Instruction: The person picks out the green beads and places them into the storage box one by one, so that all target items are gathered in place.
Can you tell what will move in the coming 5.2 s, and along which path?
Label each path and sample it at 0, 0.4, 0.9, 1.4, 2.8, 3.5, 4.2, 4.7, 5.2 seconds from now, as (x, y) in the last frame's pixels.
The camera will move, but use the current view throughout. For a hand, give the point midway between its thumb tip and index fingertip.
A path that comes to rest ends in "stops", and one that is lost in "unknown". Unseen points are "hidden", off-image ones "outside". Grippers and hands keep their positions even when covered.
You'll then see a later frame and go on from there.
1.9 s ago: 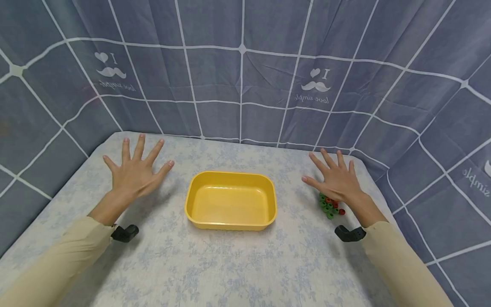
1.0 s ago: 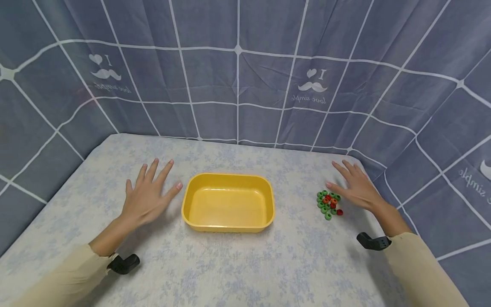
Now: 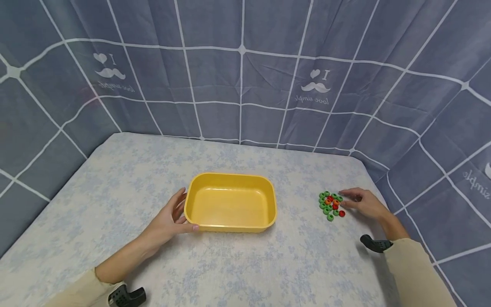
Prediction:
green bead: (339, 199) (339, 198) (339, 191) (324, 184) (268, 176) (234, 176) (210, 177) (204, 215) (204, 215)
right hand: (337, 198) (337, 200) (336, 193) (321, 186) (265, 178) (231, 179) (207, 180) (204, 180) (224, 176)

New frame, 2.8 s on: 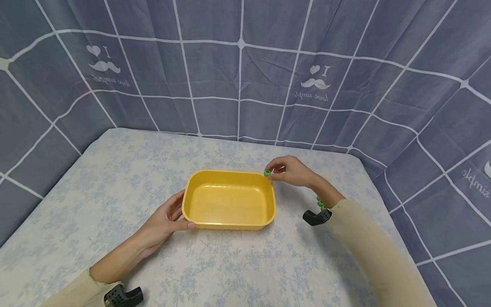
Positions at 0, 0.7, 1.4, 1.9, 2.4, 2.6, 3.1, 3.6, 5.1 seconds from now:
green bead: (267, 173) (232, 173) (208, 175) (203, 213) stops
right hand: (264, 175) (230, 176) (205, 177) (202, 177) (222, 174) (233, 172) (262, 169) (292, 172) (328, 193)

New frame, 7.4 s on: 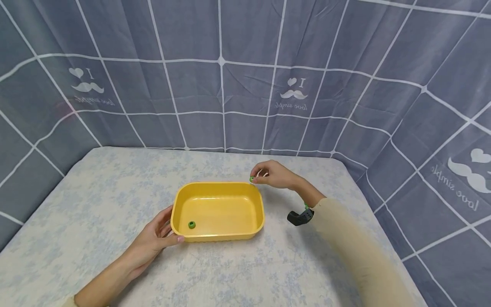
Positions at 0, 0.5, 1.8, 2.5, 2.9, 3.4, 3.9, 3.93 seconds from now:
green bead: (252, 179) (231, 181) (188, 204) stops
right hand: (249, 181) (228, 184) (203, 186) (226, 184) (241, 182) (263, 178) (288, 179) (290, 179)

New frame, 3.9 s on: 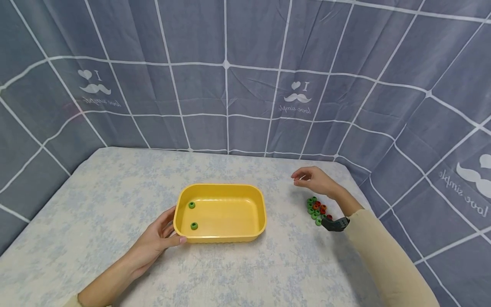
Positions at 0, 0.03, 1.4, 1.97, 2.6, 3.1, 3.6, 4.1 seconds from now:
green bead: (314, 199) (314, 199) (314, 198) (309, 191) (287, 188) (271, 186) (254, 183) (232, 182)
right hand: (291, 181) (293, 182) (310, 199) (306, 192) (283, 189) (268, 188) (251, 184) (228, 185)

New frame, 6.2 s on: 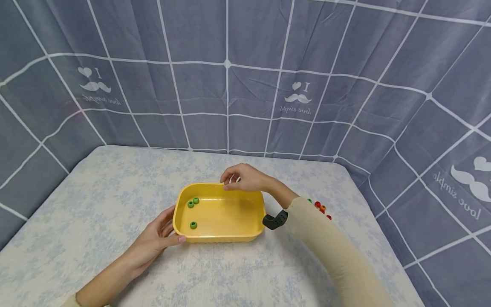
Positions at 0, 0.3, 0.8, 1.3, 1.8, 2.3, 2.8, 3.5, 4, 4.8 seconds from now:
green bead: (322, 218) (322, 218) (322, 218) (322, 218) (322, 218) (322, 218) (323, 217) (323, 210) (307, 197) (274, 184)
right hand: (220, 187) (231, 186) (251, 185) (276, 186) (299, 193) (319, 206) (321, 219) (319, 213) (304, 200) (271, 189)

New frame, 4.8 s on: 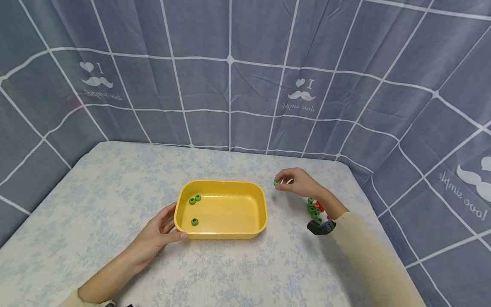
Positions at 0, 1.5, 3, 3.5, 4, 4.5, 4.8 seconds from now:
green bead: (276, 182) (219, 182) (213, 200) stops
right hand: (273, 187) (215, 185) (240, 184) (258, 186) (278, 189) (298, 195) (311, 201)

